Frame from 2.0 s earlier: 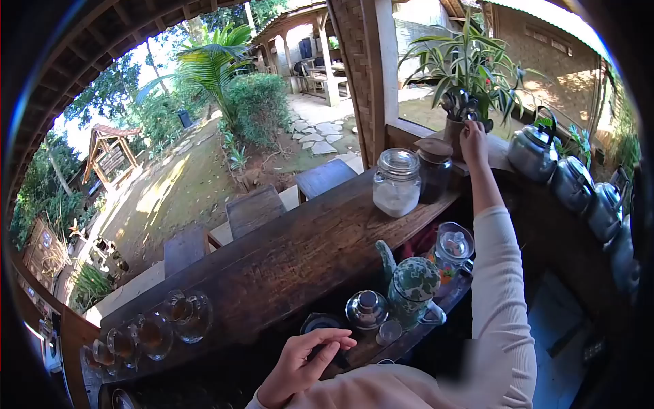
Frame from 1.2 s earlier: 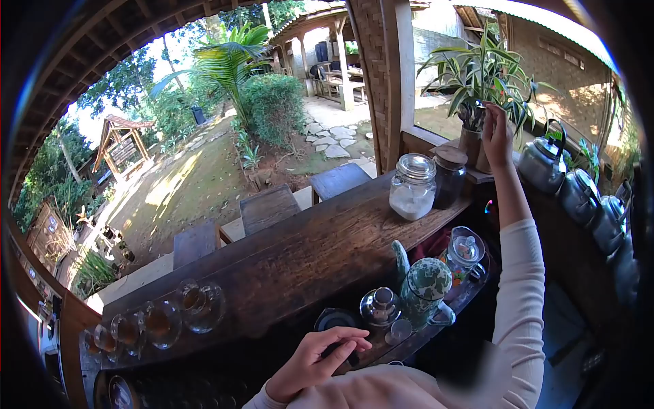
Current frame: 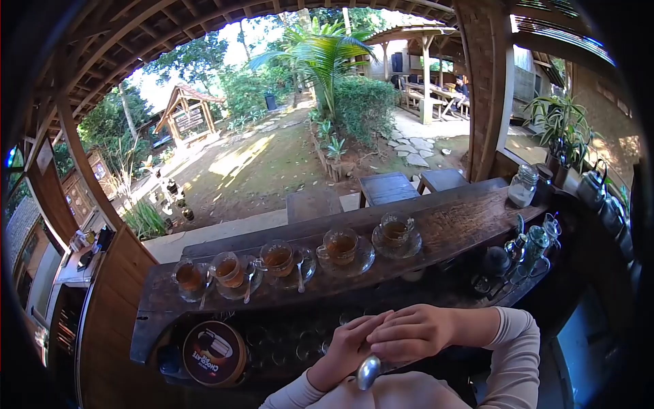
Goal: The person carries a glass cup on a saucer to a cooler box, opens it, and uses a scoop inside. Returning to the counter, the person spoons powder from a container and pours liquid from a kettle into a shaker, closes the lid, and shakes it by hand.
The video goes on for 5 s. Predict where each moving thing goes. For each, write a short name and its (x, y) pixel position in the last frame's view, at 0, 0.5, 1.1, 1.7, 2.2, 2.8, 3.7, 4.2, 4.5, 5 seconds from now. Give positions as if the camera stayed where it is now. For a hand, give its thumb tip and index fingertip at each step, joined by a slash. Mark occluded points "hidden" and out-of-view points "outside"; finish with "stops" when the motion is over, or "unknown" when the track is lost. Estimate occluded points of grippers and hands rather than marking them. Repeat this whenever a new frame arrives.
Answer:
metal teaspoon: (371, 365) (372, 310) (374, 249) (362, 256) stops
glass cup of tea: (394, 230) (394, 230) (394, 230) (394, 230) (394, 230) (394, 230) (395, 230) (401, 231) (411, 238) (415, 245)
patterned glass saucer: (398, 241) (398, 241) (398, 241) (398, 241) (398, 241) (398, 241) (395, 242) (399, 245) (410, 251) (416, 262)
left hand: (382, 337)/(392, 314) (390, 323)/(396, 312) (388, 313)/(394, 303) (385, 307)/(392, 301) (395, 311)/(403, 314) (410, 273)/(409, 271) (401, 255)/(377, 251) (400, 261)/(380, 250) (407, 268)/(387, 254) (412, 282)/(386, 265)
right hand: (382, 357)/(375, 345) (387, 316)/(384, 308) (379, 263)/(376, 254) (365, 265)/(363, 258) (371, 267)/(368, 253) (427, 221)/(431, 206) (412, 228)/(413, 224) (420, 235)/(420, 230) (429, 242)/(429, 236) (436, 250)/(433, 244)

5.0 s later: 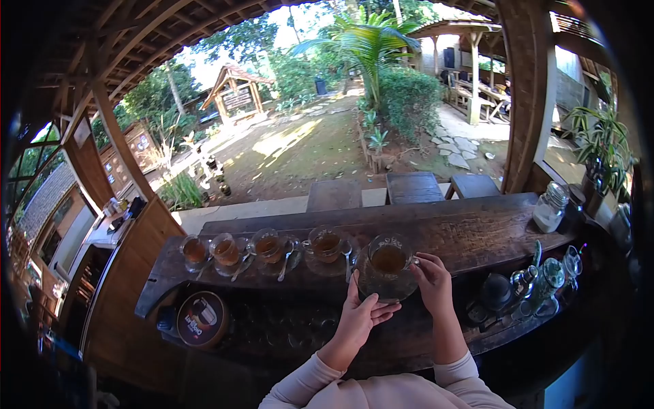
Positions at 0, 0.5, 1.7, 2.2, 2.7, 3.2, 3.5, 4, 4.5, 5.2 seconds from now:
glass cup of tea: (389, 258) (310, 295) (105, 390) (83, 366) (75, 379) hidden hidden hidden hidden hidden
patterned glass saucer: (386, 276) (315, 311) (116, 398) (91, 373) (83, 385) hidden hidden hidden hidden hidden
left hand: (376, 296)/(358, 272) (302, 336)/(283, 311) outside/(120, 408) (101, 386)/(97, 388) (93, 396)/(92, 399) unknown
right hand: (414, 268)/(415, 260) (348, 304)/(346, 293) (122, 383)/(120, 379) (96, 358)/(95, 356) (85, 371)/(84, 370) unknown

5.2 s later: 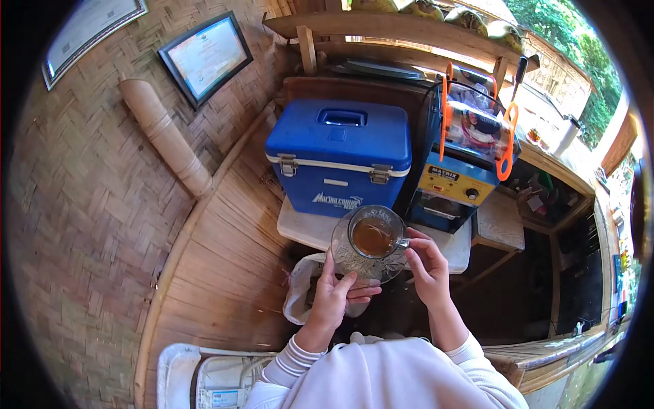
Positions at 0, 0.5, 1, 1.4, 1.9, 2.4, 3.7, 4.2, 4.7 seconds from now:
glass cup of tea: (375, 233) (373, 216) (379, 232) (372, 240) (372, 239) (375, 242) (376, 234) stops
patterned glass saucer: (369, 249) (365, 218) (381, 231) (376, 238) stops
blue cooler box lid: (339, 131) (339, 131) (339, 131) (339, 131) (339, 131) (339, 131) (341, 104) (347, 75) (350, 77)
left hand: (355, 272)/(339, 244) (354, 243)/(339, 223) (372, 255)/(357, 242) (369, 260)/(354, 250) (367, 258)/(355, 248) (368, 260)/(354, 250) (266, 109)/(257, 102) (279, 55)/(279, 55) (287, 69)/(290, 74)
right hand: (410, 252)/(408, 242) (399, 227)/(397, 219) (406, 233)/(403, 228) (396, 243)/(395, 239) (393, 245)/(393, 241) (395, 245)/(395, 238) (395, 126)/(424, 106) (371, 76)/(375, 64) (345, 175)/(342, 175)

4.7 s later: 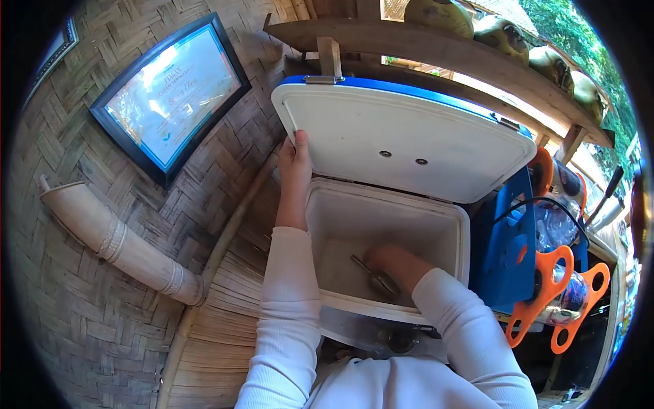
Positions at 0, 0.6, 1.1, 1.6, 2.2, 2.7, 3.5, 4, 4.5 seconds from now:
metal ice scoop: (377, 279) (389, 284) (354, 265) (353, 260) (334, 279) (334, 275) (343, 243) (397, 297) (428, 365)
right hand: (374, 270)/(370, 265) (377, 266)/(376, 263) (366, 260)/(366, 256) (367, 257)/(371, 257) (351, 282)/(359, 287) (350, 278)/(356, 279) (374, 238)/(369, 249) (427, 301)/(426, 308) (452, 372)/(448, 375)

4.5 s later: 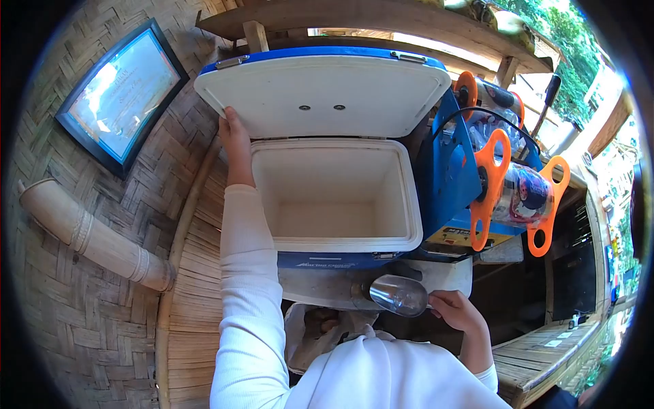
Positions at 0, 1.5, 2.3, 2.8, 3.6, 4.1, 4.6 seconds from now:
blue cooler box lid: (322, 93) (321, 93) (321, 96) (321, 115) (316, 156) (324, 183) (325, 188)
metal ice scoop: (401, 296) (390, 292) (365, 217) (357, 236) hidden hidden hidden
left hand: (229, 106)/(235, 106) (228, 106)/(237, 107) (227, 109)/(234, 106) (201, 126)/(198, 107) (206, 196)/(199, 172) (229, 241)/(210, 221) (231, 257)/(221, 234)
right hand: (431, 300)/(429, 306) (411, 307)/(411, 300) (379, 219)/(381, 212) (375, 227)/(374, 220) (408, 233)/(456, 199) (397, 270)/(430, 232) (399, 277)/(421, 247)

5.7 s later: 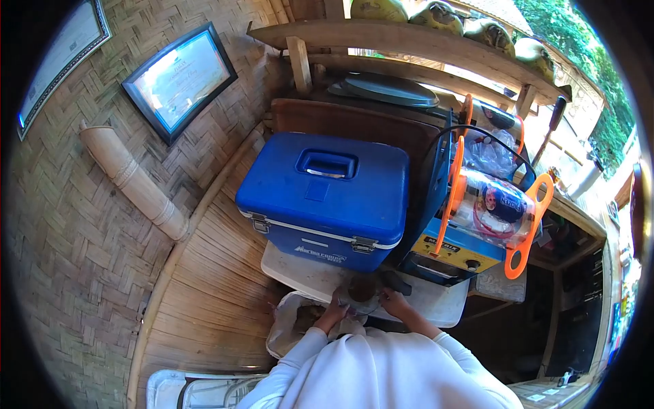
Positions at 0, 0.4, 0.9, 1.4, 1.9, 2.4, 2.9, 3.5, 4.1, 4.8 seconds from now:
glass cup of tea: (361, 289) (360, 291) (362, 291) (387, 302) (442, 334) outside hidden hidden hidden hidden
patterned glass saucer: (360, 296) (359, 298) (359, 302) (377, 316) (422, 342) outside hidden hidden hidden hidden
left hand: (349, 305)/(342, 289) (348, 308)/(339, 293) (344, 314)/(334, 292) (348, 326)/(346, 291) (391, 340)/(401, 297) (463, 408)/(485, 376) unknown
right hand: (381, 295)/(381, 291) (380, 296)/(378, 295) (390, 301)/(385, 295) (420, 327)/(416, 317) (454, 368)/(454, 359) outside unknown

